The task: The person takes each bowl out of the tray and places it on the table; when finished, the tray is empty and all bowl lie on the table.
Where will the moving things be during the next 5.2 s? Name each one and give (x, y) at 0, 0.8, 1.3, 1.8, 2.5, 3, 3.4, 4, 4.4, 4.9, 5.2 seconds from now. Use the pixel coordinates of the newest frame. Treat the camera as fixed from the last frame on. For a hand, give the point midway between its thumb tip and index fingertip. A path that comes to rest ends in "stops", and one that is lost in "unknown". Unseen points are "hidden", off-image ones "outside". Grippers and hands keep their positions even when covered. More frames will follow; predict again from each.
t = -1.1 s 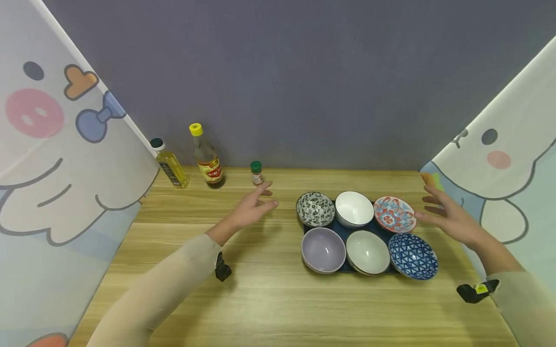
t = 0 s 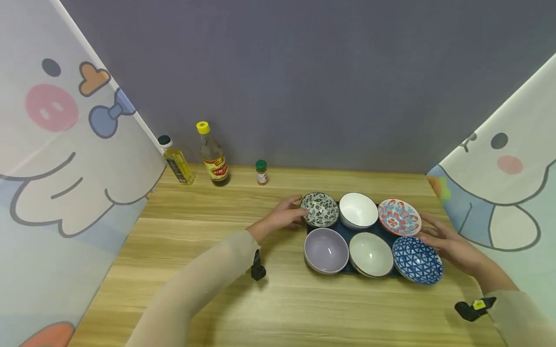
black and white floral bowl: (320, 210) (320, 210) (320, 210) (309, 203) (282, 204) (278, 209) (281, 209) (276, 207) stops
white bowl with dark rim: (359, 211) (359, 211) (359, 211) (348, 210) (337, 211) stops
red and blue floral bowl: (400, 218) (399, 217) (399, 217) (389, 216) (378, 219) stops
left hand: (305, 205) (305, 207) (304, 206) (291, 201) (263, 204) (260, 207) (261, 207) (254, 206) (252, 208) (248, 205) (252, 187)
right hand: (428, 227) (429, 230) (428, 226) (417, 223) (404, 224) (402, 224) (402, 222) (415, 223) (414, 226) stops

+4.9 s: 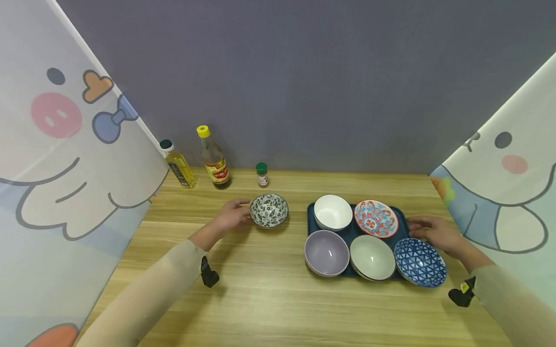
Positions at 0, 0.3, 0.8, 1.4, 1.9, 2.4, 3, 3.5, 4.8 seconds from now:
white bowl with dark rim: (334, 212) (334, 212) (334, 212) (334, 212) (334, 213) (334, 213) (332, 211) (319, 200) (237, 198)
left hand: (248, 207) (251, 189) (293, 191) (315, 206) (320, 210) (320, 209) (316, 206) (301, 194) (216, 196)

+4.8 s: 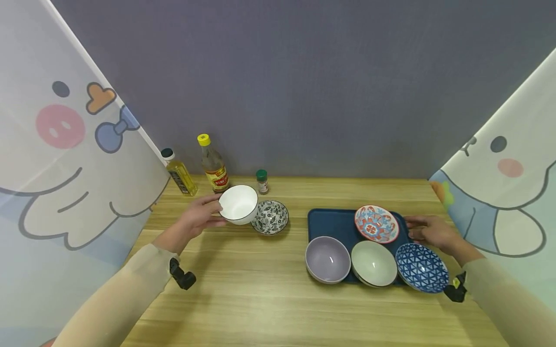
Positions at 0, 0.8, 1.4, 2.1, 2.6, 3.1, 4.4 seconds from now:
white bowl with dark rim: (238, 204) (228, 214) stops
left hand: (217, 203) (207, 214) (207, 218) (207, 218) (203, 193) (273, 179) (356, 213)

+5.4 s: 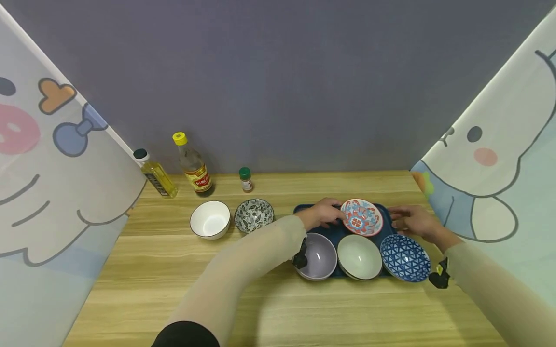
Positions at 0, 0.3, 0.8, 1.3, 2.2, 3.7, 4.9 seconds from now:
red and blue floral bowl: (361, 218) (361, 217) (364, 219) (363, 218) (350, 207) (239, 197) (154, 221)
left hand: (349, 215) (349, 214) (353, 211) (351, 212) (335, 202) (216, 195) (128, 229)

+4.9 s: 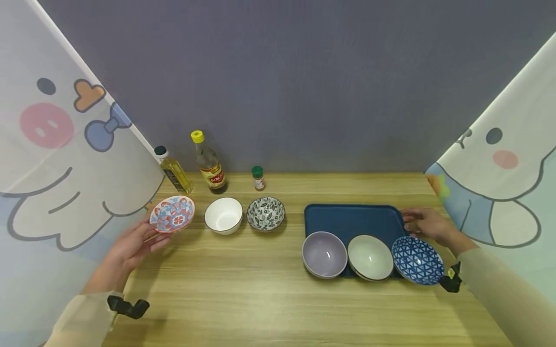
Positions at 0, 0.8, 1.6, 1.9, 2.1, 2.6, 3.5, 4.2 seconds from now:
left hand: (148, 221) (147, 233) (148, 231) (137, 225) (132, 215) (175, 199) (271, 236) (305, 252)

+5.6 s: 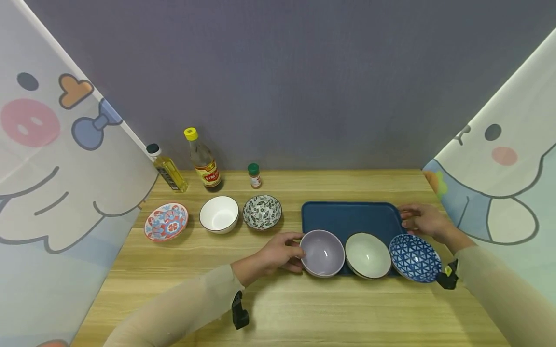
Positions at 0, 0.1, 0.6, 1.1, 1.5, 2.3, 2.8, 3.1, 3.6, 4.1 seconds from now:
purple bowl: (322, 254) (322, 253) (321, 252) (304, 250) (289, 252) (272, 254) stops
left hand: (306, 250) (306, 250) (304, 249) (288, 249) (271, 252) (252, 254) (252, 255) (252, 255) (242, 239) (273, 226)

